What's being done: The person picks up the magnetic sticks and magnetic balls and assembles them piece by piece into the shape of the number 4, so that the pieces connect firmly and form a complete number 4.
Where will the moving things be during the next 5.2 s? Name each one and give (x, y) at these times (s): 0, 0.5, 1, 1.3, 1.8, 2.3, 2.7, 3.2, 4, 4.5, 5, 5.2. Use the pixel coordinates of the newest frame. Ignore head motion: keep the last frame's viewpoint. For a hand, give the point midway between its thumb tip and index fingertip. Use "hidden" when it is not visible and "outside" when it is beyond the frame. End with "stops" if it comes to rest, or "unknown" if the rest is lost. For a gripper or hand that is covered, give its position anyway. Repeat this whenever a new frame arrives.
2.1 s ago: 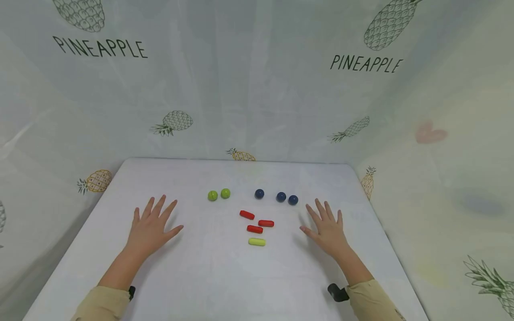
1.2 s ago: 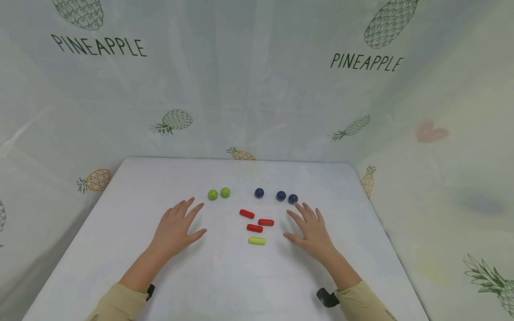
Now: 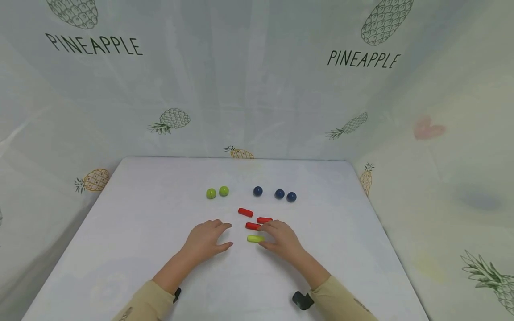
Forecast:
yellow-green magnetic stick: (255, 239) (255, 239) (255, 238) (254, 238) (249, 235) (241, 228) (235, 221) (227, 212) (220, 209) (218, 206) stops
left hand: (230, 240) (234, 245) (236, 247) (236, 245) (231, 239) (223, 231) (216, 223) (207, 211) (205, 199) (208, 195) stops
right hand: (259, 241) (253, 243) (253, 244) (252, 243) (247, 240) (239, 232) (232, 224) (225, 215) (217, 209) (215, 206) stops

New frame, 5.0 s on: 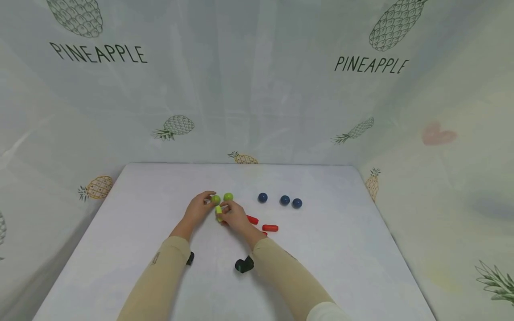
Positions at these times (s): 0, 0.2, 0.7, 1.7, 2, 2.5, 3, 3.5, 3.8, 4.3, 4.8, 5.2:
right hand: (217, 213) (216, 213) (215, 213) (216, 213) (217, 213) (217, 212) (220, 208) (228, 200) stops

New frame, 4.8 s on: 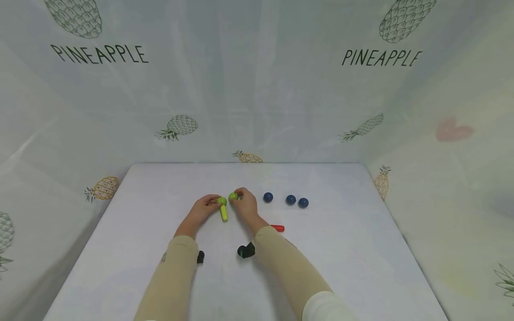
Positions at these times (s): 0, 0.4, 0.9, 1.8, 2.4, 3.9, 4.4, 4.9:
green magnetic ball: (233, 197) (233, 196) (233, 198) (235, 207) (234, 215) (228, 223) stops
right hand: (232, 197) (233, 197) (232, 199) (232, 207) (229, 216) (224, 227) stops

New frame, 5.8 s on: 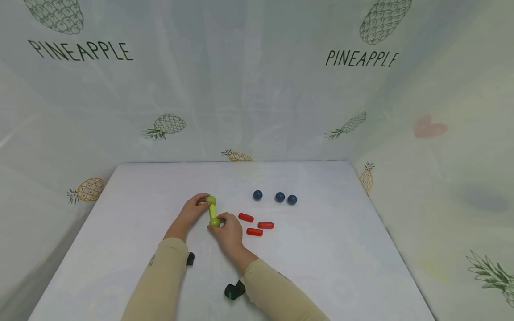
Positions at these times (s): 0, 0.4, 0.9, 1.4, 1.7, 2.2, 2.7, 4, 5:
red magnetic stick: (246, 218) (246, 218) (246, 218) (246, 218) (246, 218) (246, 218) (246, 218) (246, 217) (235, 214)
left hand: (208, 200) (204, 199) (204, 205) (206, 211) (208, 216) (213, 222) stops
right hand: (211, 226) (210, 226) (211, 224) (219, 221) (224, 217) (232, 213) (240, 213) (243, 222) (233, 219)

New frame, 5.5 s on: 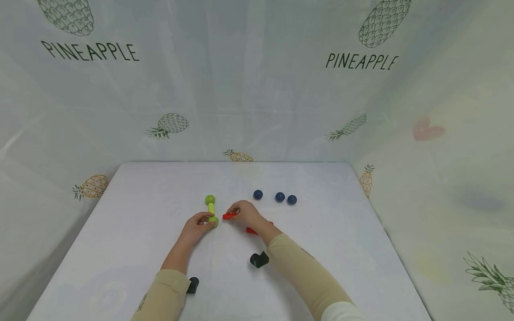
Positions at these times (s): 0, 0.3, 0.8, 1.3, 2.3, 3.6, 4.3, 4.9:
right hand: (228, 220) (225, 221) (222, 223) (223, 223) (235, 214) (252, 198) stops

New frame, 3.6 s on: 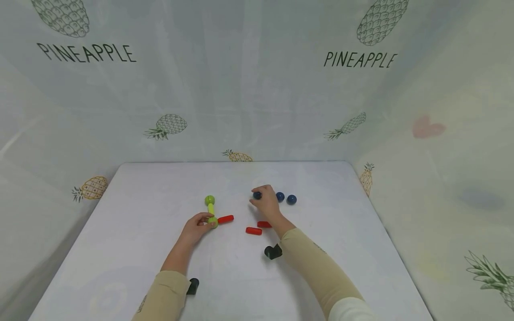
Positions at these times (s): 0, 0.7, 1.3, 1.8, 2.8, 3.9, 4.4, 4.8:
dark blue magnetic ball: (257, 195) (257, 195) (256, 195) (255, 196) (249, 206) (241, 212) (240, 215) (238, 215)
right hand: (251, 198) (253, 198) (254, 198) (253, 198) (246, 209) (240, 215) (238, 219) (235, 219)

